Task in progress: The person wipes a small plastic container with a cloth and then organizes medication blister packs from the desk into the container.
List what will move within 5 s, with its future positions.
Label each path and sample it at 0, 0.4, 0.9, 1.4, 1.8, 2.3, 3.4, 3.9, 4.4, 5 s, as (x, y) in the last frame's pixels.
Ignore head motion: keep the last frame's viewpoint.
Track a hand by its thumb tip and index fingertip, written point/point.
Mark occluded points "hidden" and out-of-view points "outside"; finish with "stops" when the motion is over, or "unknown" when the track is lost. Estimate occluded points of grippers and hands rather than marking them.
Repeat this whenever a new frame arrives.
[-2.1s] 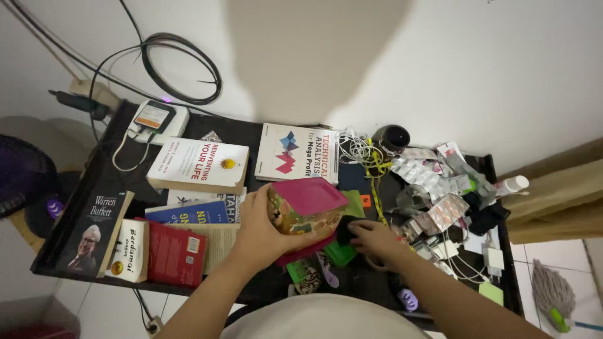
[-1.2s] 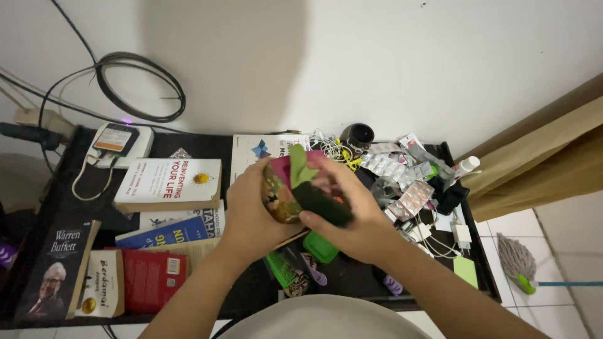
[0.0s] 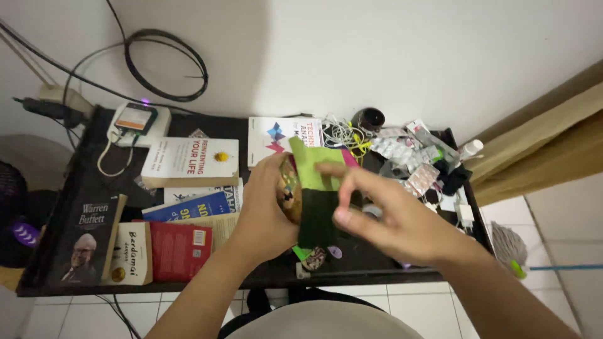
patterned plastic container with pink lid: (291, 191) (357, 175) (331, 207) (338, 210) (334, 212) (327, 210) (305, 187) (300, 186) (312, 195) (315, 199)
light and dark green cloth: (318, 192) (307, 212) (346, 196) (351, 182) (343, 179) (347, 188) (339, 170) (332, 194) (339, 171) (340, 170)
left hand: (321, 216)/(284, 155) (317, 219)/(315, 169) (339, 238)/(326, 165) (341, 248)/(330, 172) (341, 246)/(325, 174) (337, 245)/(314, 172) (326, 220)/(278, 151) (318, 217)/(270, 147) (331, 227)/(288, 157) (336, 231)/(298, 161)
right hand: (330, 233)/(342, 218) (317, 191)/(317, 141) (346, 170)/(344, 131) (355, 167)/(348, 138) (347, 166)/(342, 135) (346, 180)/(338, 134) (358, 195)/(335, 165) (346, 233)/(327, 190) (346, 208)/(329, 165) (350, 215)/(332, 169)

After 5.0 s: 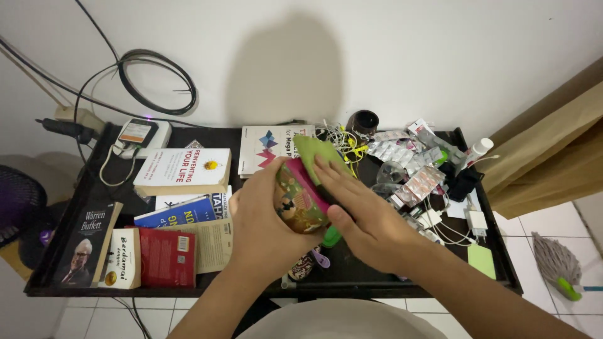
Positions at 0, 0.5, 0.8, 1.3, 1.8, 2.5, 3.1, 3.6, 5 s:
patterned plastic container with pink lid: (301, 198) (301, 201) (298, 199) (302, 198) (287, 201) (295, 192) (282, 197) (288, 188) (267, 184)
light and dark green cloth: (320, 167) (311, 177) (309, 177) (323, 166) (299, 181) (315, 157) (299, 184) (309, 160) (282, 153)
left hand: (324, 231)/(283, 160) (320, 235)/(279, 162) (318, 233)/(275, 159) (316, 238)/(281, 164) (313, 232)/(275, 159) (312, 225)/(276, 150) (300, 225)/(257, 153) (310, 226)/(267, 151) (284, 222)/(252, 143)
right hand: (328, 211)/(315, 167) (327, 231)/(308, 172) (320, 228)/(306, 171) (332, 206)/(325, 167) (315, 242)/(302, 165) (323, 210)/(324, 152) (320, 252)/(294, 174) (319, 224)/(307, 163) (273, 212)/(279, 158)

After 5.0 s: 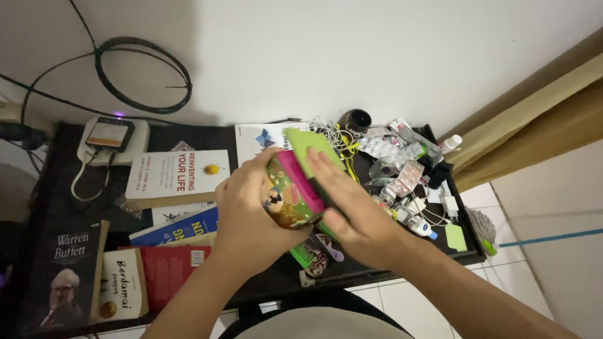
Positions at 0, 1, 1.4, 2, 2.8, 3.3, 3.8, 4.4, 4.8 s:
patterned plastic container with pink lid: (291, 191) (306, 183) (309, 185) (304, 190) (310, 191) (312, 193) (302, 185) (306, 177) (314, 177)
light and dark green cloth: (312, 160) (320, 156) (328, 161) (316, 165) (326, 159) (330, 159) (333, 160) (339, 159) (351, 164)
left hand: (310, 227)/(273, 151) (322, 216)/(295, 144) (321, 221)/(293, 148) (323, 221)/(287, 146) (325, 225)/(302, 151) (325, 226)/(300, 146) (321, 220)/(296, 144) (327, 211)/(290, 136) (334, 212)/(289, 141)
right hand: (313, 220)/(305, 164) (349, 202)/(332, 151) (342, 206)/(333, 161) (338, 220)/(321, 161) (346, 223)/(324, 157) (349, 207)/(335, 144) (343, 210)/(337, 153) (354, 215)/(332, 157) (371, 184)/(348, 166)

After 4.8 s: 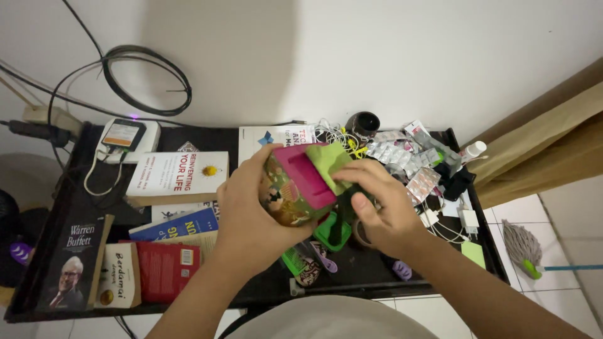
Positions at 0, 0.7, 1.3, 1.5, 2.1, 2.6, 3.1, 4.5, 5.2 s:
patterned plastic container with pink lid: (297, 186) (301, 186) (296, 190) (290, 192) (291, 194) (297, 196) (294, 200) (291, 198) (289, 199)
light and dark green cloth: (334, 175) (336, 173) (322, 169) (312, 183) (316, 175) (308, 163) (313, 176) (321, 178) (309, 187)
left hand: (316, 224)/(273, 147) (322, 225)/(280, 145) (320, 230)/(281, 149) (312, 230)/(271, 151) (314, 233)/(279, 150) (324, 234)/(288, 157) (316, 237)/(285, 162) (317, 232)/(266, 160) (312, 234)/(279, 157)
right hand: (351, 199)/(335, 176) (344, 212)/(334, 172) (337, 232)/(316, 169) (329, 239)/(314, 174) (334, 208)/(317, 168) (329, 212)/(308, 168) (320, 215)/(312, 170) (329, 201)/(321, 171) (324, 208)/(317, 166)

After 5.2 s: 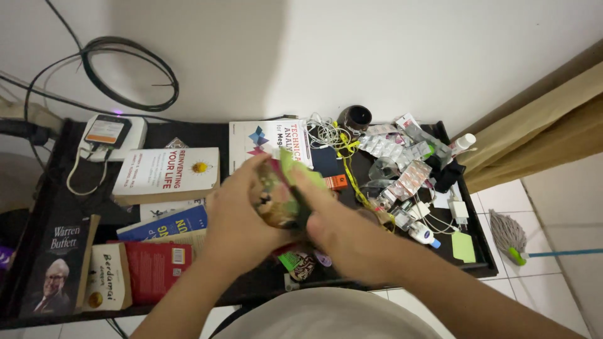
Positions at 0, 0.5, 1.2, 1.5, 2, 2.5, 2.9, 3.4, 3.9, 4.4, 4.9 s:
patterned plastic container with pink lid: (278, 198) (267, 195) (286, 203) (284, 206) (280, 205) (269, 200) (272, 198) (275, 197) (267, 188) (280, 197) (283, 194)
light and dark green cloth: (298, 186) (284, 203) (313, 187) (313, 189) (306, 184) (299, 185) (291, 181) (293, 181) (292, 197) (309, 195) (321, 207)
left hand: (302, 233)/(268, 155) (276, 212)/(253, 160) (304, 240)/(279, 163) (305, 245)/(282, 167) (309, 245)/(278, 164) (297, 238)/(260, 152) (299, 237)/(262, 151) (294, 232)/(264, 152) (287, 220)/(253, 149) (300, 231)/(267, 159) (298, 230)/(266, 153)
right hand: (313, 208)/(306, 164) (301, 170)/(294, 162) (325, 203)/(310, 161) (324, 208)/(318, 167) (313, 218)/(310, 168) (304, 223)/(300, 162) (310, 226)/(297, 156) (297, 238)/(290, 155) (304, 251)/(289, 172) (310, 243)/(297, 176) (318, 241)/(313, 182)

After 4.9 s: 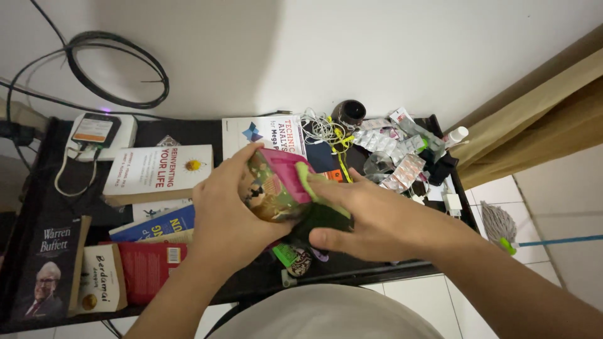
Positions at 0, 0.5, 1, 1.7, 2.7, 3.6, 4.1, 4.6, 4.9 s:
patterned plastic container with pink lid: (275, 187) (271, 180) (264, 182) (278, 192) (279, 197) (274, 194) (278, 194) (275, 198) (295, 190)
light and dark green cloth: (315, 201) (307, 195) (292, 189) (304, 170) (293, 173) (294, 173) (310, 158) (303, 169) (307, 153)
left hand: (291, 224)/(257, 145) (279, 213)/(250, 140) (277, 208)/(249, 135) (297, 227)/(260, 147) (305, 228)/(260, 145) (303, 228)/(261, 138) (308, 223)/(254, 140) (304, 228)/(256, 136) (319, 233)/(274, 131)
right hand: (313, 236)/(306, 175) (303, 234)/(290, 180) (310, 207)/(293, 154) (314, 202)/(303, 166) (304, 209)/(289, 165) (314, 220)/(302, 153) (314, 219)/(303, 154) (320, 205)/(285, 157) (324, 162)/(303, 142)

